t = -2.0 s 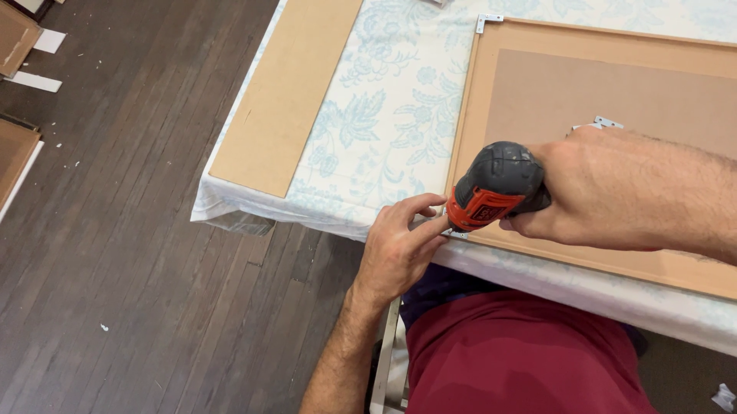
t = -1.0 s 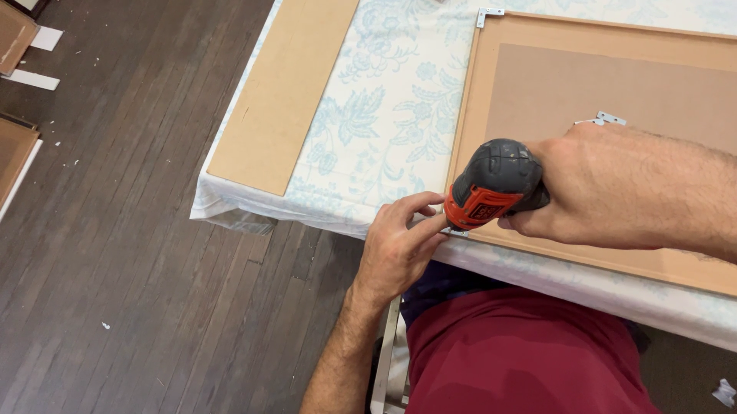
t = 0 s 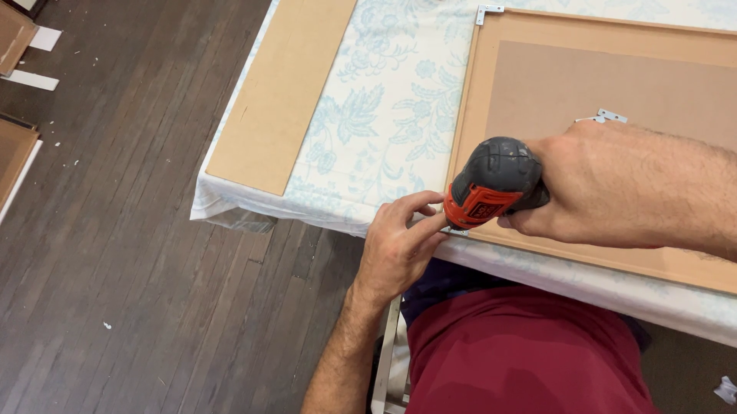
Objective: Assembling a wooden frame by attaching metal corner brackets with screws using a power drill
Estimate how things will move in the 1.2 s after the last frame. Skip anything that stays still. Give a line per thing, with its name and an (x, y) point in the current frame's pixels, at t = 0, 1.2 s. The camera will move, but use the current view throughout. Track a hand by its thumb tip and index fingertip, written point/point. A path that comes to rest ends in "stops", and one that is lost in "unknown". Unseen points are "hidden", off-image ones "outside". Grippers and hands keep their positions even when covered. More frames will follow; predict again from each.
right hand: (505, 218)/(525, 195) (510, 220)/(548, 211)

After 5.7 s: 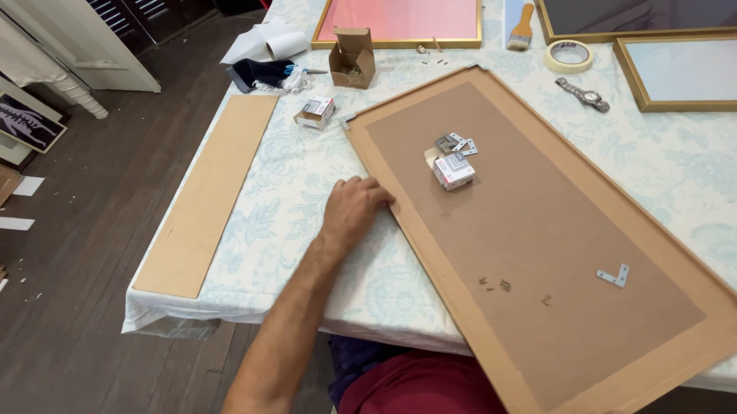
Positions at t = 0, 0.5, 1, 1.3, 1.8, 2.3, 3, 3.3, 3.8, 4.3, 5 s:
wooden frame with brown backing board: (524, 224) (498, 207) (470, 190) (450, 199) stops
L-shaped metal corner bracket: (617, 279) (617, 279) (617, 279) (504, 269) (503, 322) (438, 339) (269, 398) (258, 379) (281, 351) stops
left hand: (388, 197)/(389, 205) (375, 166)/(384, 156) (394, 212)/(394, 207) (356, 222)/(357, 211) (384, 389)/(374, 339) (381, 390)/(373, 349) (373, 376)/(369, 355) (374, 375)/(367, 352) (381, 372)/(369, 341) stops

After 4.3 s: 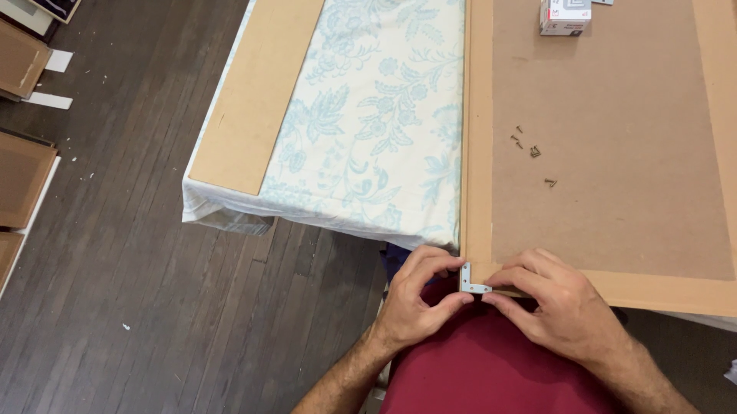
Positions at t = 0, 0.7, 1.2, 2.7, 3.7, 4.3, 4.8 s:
left hand: (471, 296)/(463, 261) (473, 296)/(463, 262) (461, 289)/(446, 249) (393, 149)/(381, 121) (391, 143)/(383, 123) (391, 150)/(380, 129) (396, 146)/(386, 127)
right hand: (484, 297)/(486, 284) (483, 296)/(487, 285) (609, 270)/(617, 247) outside outside outside outside

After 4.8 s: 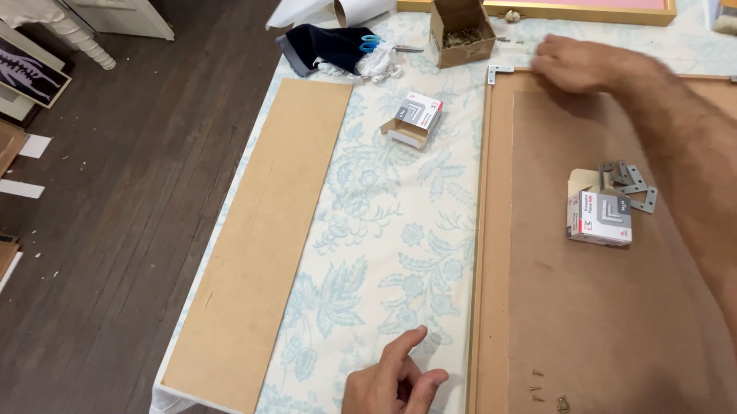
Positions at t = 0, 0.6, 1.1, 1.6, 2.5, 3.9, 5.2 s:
wooden frame with brown backing board: (622, 293) (622, 293) (622, 293) (622, 293) (650, 304) (687, 300) (646, 250)
left hand: (443, 370)/(424, 332) (441, 368)/(424, 332) (436, 362)/(421, 333) (430, 358)/(420, 333) outside outside outside
right hand: (531, 56)/(545, 77) (538, 44)/(551, 60) (500, 34)/(490, 39) (497, 30)/(483, 24) outside outside outside

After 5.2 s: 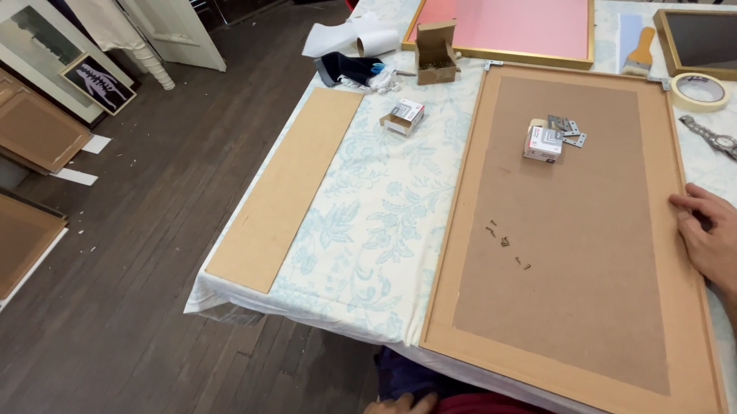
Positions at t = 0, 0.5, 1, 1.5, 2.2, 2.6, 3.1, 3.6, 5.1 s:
wooden frame with brown backing board: (567, 209) (569, 211) (568, 211) (577, 213) (599, 220) stops
L-shaped metal corner bracket: hidden hidden (402, 369) (452, 353) (535, 386) (499, 369) (485, 363) (496, 362) (484, 357)
left hand: outside/(439, 394) outside/(429, 398) (402, 354)/(403, 335) (451, 332)/(440, 317) (541, 385)/(533, 348) (507, 357)/(500, 316) (487, 378)/(478, 347) (489, 366)/(485, 355) (486, 371)/(481, 341)
right hand: (684, 211)/(675, 197) (683, 302)/(714, 262) (703, 344)/(712, 311) (727, 347)/(728, 314) outside/(578, 370) (503, 380)/(507, 363) (496, 375)/(504, 369) (511, 365)/(510, 366) (491, 373)/(495, 362)

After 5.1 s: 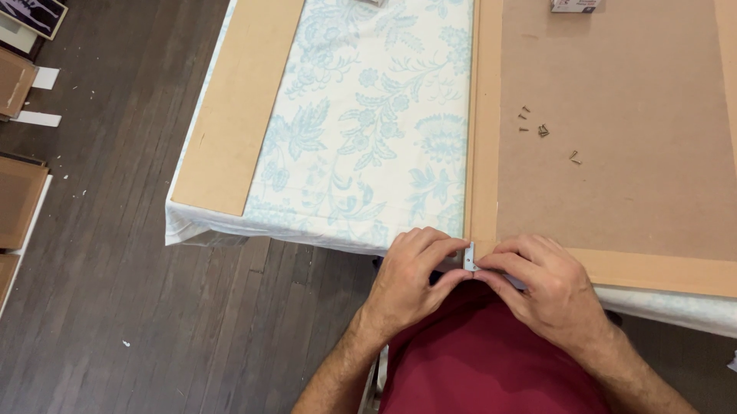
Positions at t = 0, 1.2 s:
right hand: (477, 274)/(482, 263) (490, 275)/(500, 262)

